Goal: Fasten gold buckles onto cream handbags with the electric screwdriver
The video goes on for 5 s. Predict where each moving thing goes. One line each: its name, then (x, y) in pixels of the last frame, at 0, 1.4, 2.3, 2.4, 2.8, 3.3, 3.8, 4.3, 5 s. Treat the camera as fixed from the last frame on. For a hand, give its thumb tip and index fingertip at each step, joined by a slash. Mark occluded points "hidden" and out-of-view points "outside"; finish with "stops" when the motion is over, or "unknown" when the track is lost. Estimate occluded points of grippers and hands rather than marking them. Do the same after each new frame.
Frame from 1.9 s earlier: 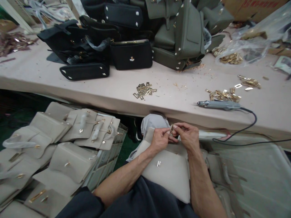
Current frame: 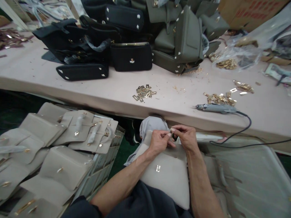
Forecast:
cream handbag: (164, 170) (160, 164) (160, 160) (160, 159) (162, 157) (162, 157) (162, 157) (163, 158) (162, 165)
grey electric screwdriver: (216, 108) (216, 108) (217, 97) (217, 95) (217, 91) (216, 90) (216, 90) (216, 90) (217, 95)
left hand: (171, 135)/(173, 139) (168, 133)/(169, 139) (169, 131)/(169, 139) stops
right hand: (170, 130)/(171, 129) (225, 104)/(229, 111) unknown

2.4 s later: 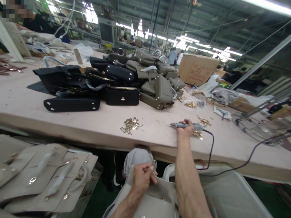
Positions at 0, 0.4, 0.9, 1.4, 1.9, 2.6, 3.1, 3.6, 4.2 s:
cream handbag: (149, 203) (151, 200) (151, 199) (151, 200) (152, 200) (151, 212) outside stops
grey electric screwdriver: (188, 129) (188, 125) (187, 124) (187, 124) (187, 124) (188, 129) (187, 157) (183, 159) (182, 159)

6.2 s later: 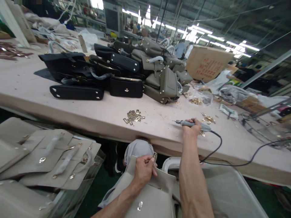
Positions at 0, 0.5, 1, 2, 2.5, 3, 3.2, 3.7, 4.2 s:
cream handbag: (149, 197) (149, 193) (148, 192) (148, 193) (148, 200) (148, 205) stops
grey electric screwdriver: (194, 125) (186, 122) (187, 122) (187, 123) (198, 133) (186, 156) (186, 156) (179, 156) (172, 151)
right hand: (194, 118)/(196, 121) (187, 115)/(188, 119) (186, 117)/(188, 119) (187, 115)/(188, 119) (195, 125)/(196, 128) (177, 147)/(181, 150) (177, 147)/(180, 150) (166, 147)/(168, 152) (156, 149)/(161, 152)

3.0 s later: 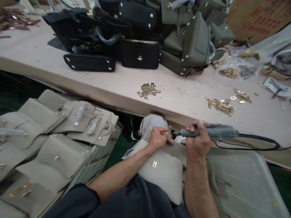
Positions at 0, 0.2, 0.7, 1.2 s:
grey electric screwdriver: (208, 132) (208, 132) (200, 131) (192, 125)
right hand: (198, 122)/(202, 126) (198, 122)/(201, 125) (185, 121)/(187, 126) (173, 122)/(178, 125)

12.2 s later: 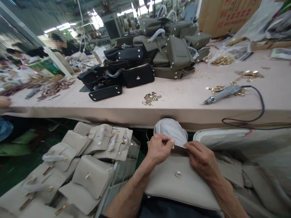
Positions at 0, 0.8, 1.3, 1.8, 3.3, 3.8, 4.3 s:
cream handbag: (180, 177) (174, 177) (176, 179) (182, 194) hidden (165, 145) (165, 142)
gold buckle piece: hidden hidden hidden hidden hidden (200, 86) (185, 95)
left hand: (174, 141)/(175, 145) (160, 143)/(160, 145) (170, 144)/(173, 158) (174, 161)/(168, 154) unknown
right hand: (190, 150)/(185, 148) (192, 154)/(186, 151) (195, 157)/(185, 154) (190, 156)/(185, 152) (209, 87)/(206, 87) (202, 89)/(199, 88) (187, 93)/(187, 94)

